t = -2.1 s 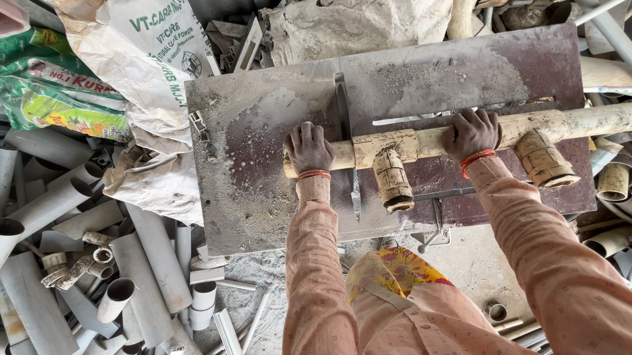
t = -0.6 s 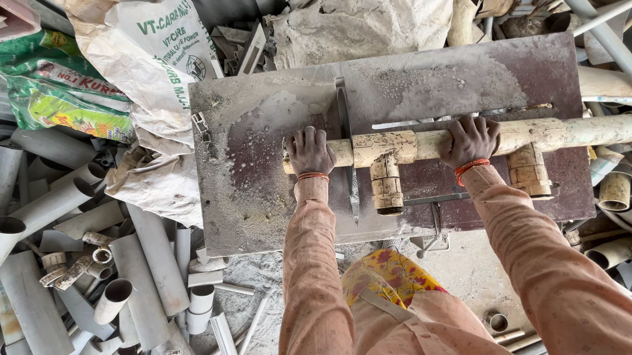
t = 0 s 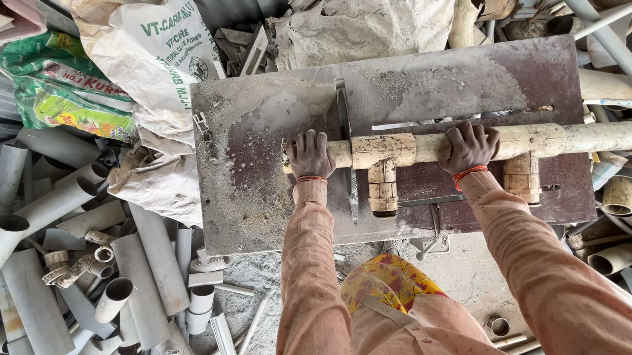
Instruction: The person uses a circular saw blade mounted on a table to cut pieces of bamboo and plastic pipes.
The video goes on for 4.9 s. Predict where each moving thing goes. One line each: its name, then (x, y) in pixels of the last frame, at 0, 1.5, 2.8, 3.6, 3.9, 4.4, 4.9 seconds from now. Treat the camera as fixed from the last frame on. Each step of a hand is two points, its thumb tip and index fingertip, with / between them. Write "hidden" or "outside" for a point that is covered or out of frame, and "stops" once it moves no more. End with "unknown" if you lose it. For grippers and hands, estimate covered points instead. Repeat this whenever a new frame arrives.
long cream pipe with tee fittings: (464, 144) (468, 143) (469, 145) (475, 144) (474, 143) (492, 137) (491, 139)
left hand: (322, 147)/(320, 137) (324, 143)/(322, 136) (309, 165)/(312, 133) (312, 153)/(312, 134) (310, 161)/(310, 143) (315, 182)/(308, 156) (327, 181)/(306, 149)
right hand: (448, 136)/(451, 137) (450, 138)/(454, 137) (429, 166)/(438, 131) (430, 167)/(435, 129) stops

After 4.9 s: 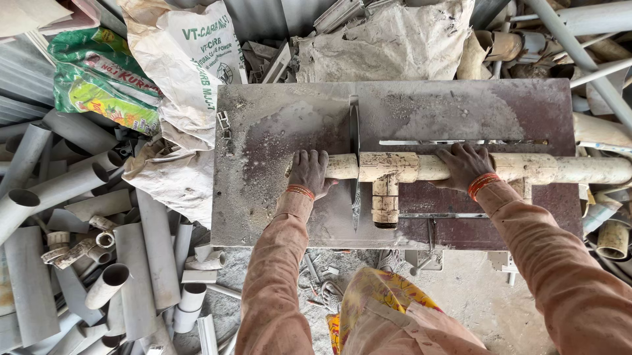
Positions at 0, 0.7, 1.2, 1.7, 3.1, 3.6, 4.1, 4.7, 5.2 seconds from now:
long cream pipe with tee fittings: (492, 167) (493, 170) (494, 172) (492, 172) (495, 172) (496, 172) (431, 164) (491, 169) (518, 157)
short cream pipe piece: (326, 167) (326, 176) (333, 195) (344, 205) (321, 203) (331, 241) (110, 273) (114, 199) (114, 199)
left hand: (334, 185)/(320, 152) (337, 191)/(317, 165) (341, 212)/(321, 207) (360, 222)/(336, 216) (326, 229)/(310, 195) (338, 232)/(336, 226) (136, 307)/(117, 318) (285, 270)/(283, 262) (342, 216)/(332, 208)
right hand: (432, 190)/(436, 154) (432, 191)/(434, 154) (430, 191)/(436, 157) (431, 195)/(433, 158) (431, 199)/(433, 161) (431, 194)/(434, 157) (431, 185)/(434, 151) (433, 197)/(428, 162) (463, 197)/(467, 148)

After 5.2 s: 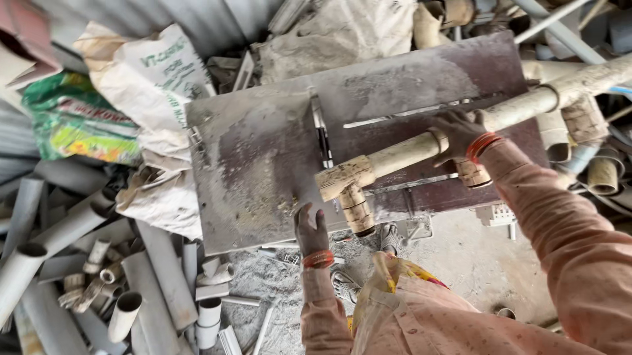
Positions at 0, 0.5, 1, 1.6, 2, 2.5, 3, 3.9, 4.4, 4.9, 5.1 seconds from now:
long cream pipe with tee fittings: (479, 121) (491, 127) (503, 143) (456, 162) (444, 166) (454, 164) (450, 156) (445, 152) stops
left hand: (321, 211)/(311, 205) (323, 186)/(318, 186) (306, 199)/(306, 202) (313, 196)/(311, 196) (316, 195)/(313, 194) (318, 192)/(314, 193) (313, 190)/(311, 192) stops
right hand: (435, 170)/(430, 121) (500, 144)/(482, 110) (500, 163)/(486, 133) (499, 167)/(491, 143) (494, 171)/(490, 145) (403, 194)/(407, 157) (400, 182)/(396, 156) (378, 189)/(385, 153) stops

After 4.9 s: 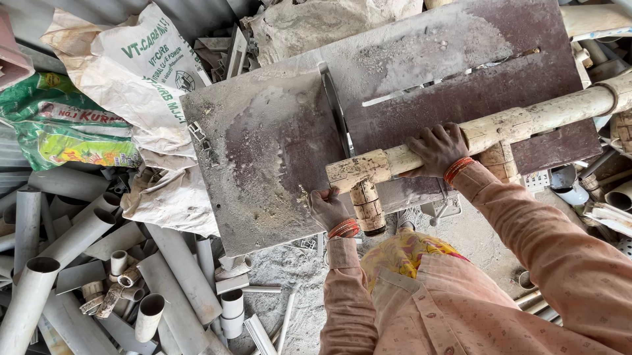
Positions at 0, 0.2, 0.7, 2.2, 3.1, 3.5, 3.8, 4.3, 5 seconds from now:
left hand: (335, 187)/(330, 195) (336, 186)/(330, 195) (334, 186)/(330, 196) (333, 182)/(329, 195) (330, 178)/(328, 190) (330, 176)/(327, 188) stops

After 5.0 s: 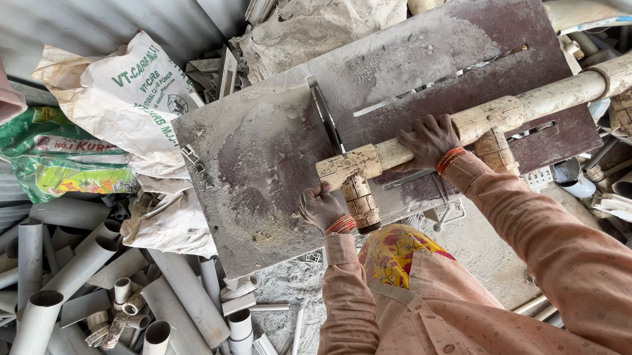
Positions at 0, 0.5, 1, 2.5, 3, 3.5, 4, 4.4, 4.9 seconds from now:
long cream pipe with tee fittings: (472, 123) (472, 123) (471, 122) (470, 120) (468, 119) (471, 114) (471, 106) stops
left hand: (326, 180)/(322, 193) (324, 178)/(321, 191) (324, 177)/(321, 189) (319, 173)/(317, 184) (316, 173)/(317, 182) (309, 145)/(298, 142) (308, 140)/(303, 134) stops
right hand: (396, 176)/(404, 137) (396, 173)/(403, 136) (395, 173)/(404, 134) (394, 170)/(401, 130) (394, 168)/(399, 127) (390, 165)/(400, 125) (390, 158)/(402, 117) (389, 156)/(401, 117) (389, 151)/(404, 119)

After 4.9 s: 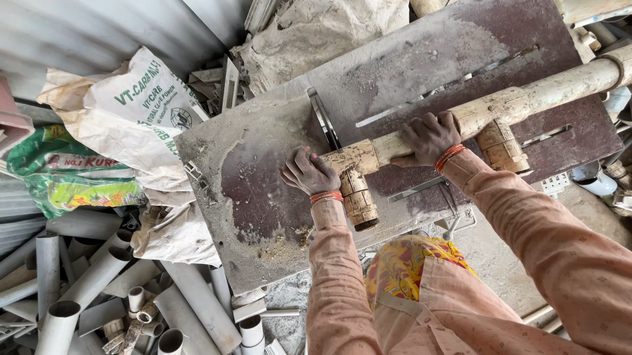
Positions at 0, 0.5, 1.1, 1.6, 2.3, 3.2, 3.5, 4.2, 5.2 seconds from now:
long cream pipe with tee fittings: (474, 116) (471, 119) (472, 114) (470, 110) (477, 109) (471, 113) (473, 113) (471, 112) (488, 105)
left hand: (311, 153)/(307, 147) (311, 152)/(307, 146) (310, 151)/(305, 144) (308, 148)/(304, 143) (305, 148)/(301, 144) (314, 152)/(305, 145) (313, 151)/(305, 144) (316, 148)/(307, 141) (346, 207)/(316, 205)
right hand: (391, 163)/(406, 130) (391, 157)/(407, 129) (393, 148)/(407, 125) (393, 141)/(405, 120) (392, 144)/(403, 122) (391, 161)/(397, 124) (390, 161)/(398, 123) (390, 159)/(400, 125) (397, 177)/(391, 136)

